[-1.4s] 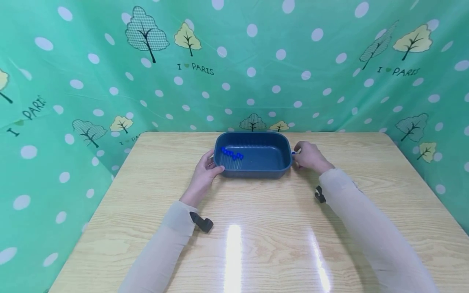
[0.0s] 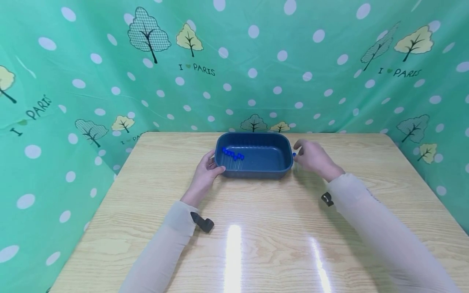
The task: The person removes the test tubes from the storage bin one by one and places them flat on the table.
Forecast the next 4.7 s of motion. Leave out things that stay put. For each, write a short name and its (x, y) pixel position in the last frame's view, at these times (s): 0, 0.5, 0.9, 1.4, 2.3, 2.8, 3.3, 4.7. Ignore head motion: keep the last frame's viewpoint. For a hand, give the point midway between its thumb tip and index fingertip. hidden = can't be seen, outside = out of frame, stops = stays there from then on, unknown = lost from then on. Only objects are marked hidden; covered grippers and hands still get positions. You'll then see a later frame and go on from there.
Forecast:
right hand: (294, 153) (288, 147) (276, 149) (263, 152) (249, 155) (244, 155) (241, 157) (241, 157)

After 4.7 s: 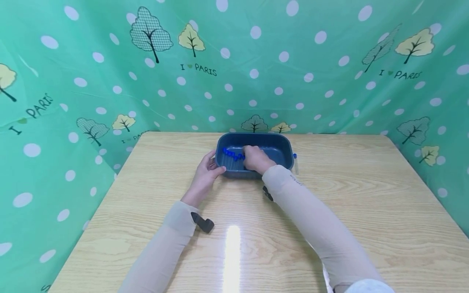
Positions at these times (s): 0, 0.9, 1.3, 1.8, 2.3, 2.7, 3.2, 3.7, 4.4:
clear test tube with blue cap: (243, 164) (244, 163) (246, 160) (250, 159) (255, 156) (261, 155) (269, 155) (280, 155) (290, 154)
right hand: (241, 158) (240, 157) (241, 153) (243, 148) (248, 146) (254, 145) (264, 146) (273, 147) (285, 145)

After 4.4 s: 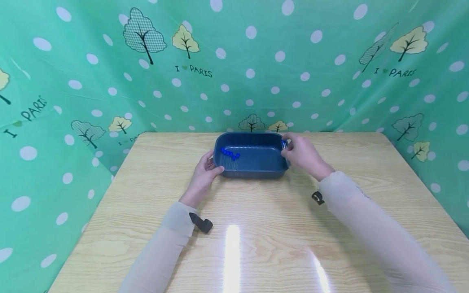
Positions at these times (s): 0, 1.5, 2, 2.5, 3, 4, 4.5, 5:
clear test tube with blue cap: (287, 154) (302, 159) (301, 162) stops
right hand: (281, 145) (298, 151) (298, 154) (297, 155) (296, 156) (296, 154) stops

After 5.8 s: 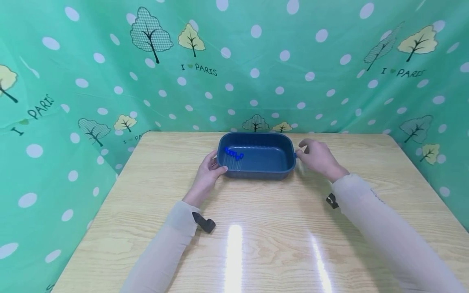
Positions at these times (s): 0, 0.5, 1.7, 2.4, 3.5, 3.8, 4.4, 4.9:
right hand: (297, 148) (293, 148) (276, 149) (266, 147) (253, 148) (249, 150) (243, 152) (241, 155)

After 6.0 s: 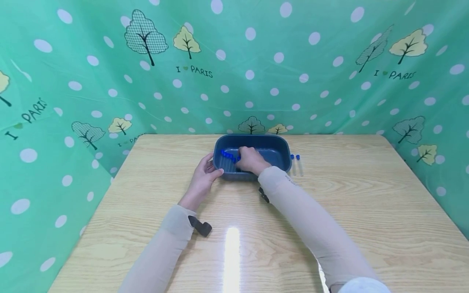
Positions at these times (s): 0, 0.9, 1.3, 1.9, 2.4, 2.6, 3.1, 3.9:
clear test tube with blue cap: (238, 165) (240, 165) (240, 164) (242, 160) (248, 157) (251, 156) (254, 155) (264, 159)
right hand: (235, 161) (237, 161) (237, 159) (236, 153) (242, 150) (244, 148) (248, 148) (258, 150)

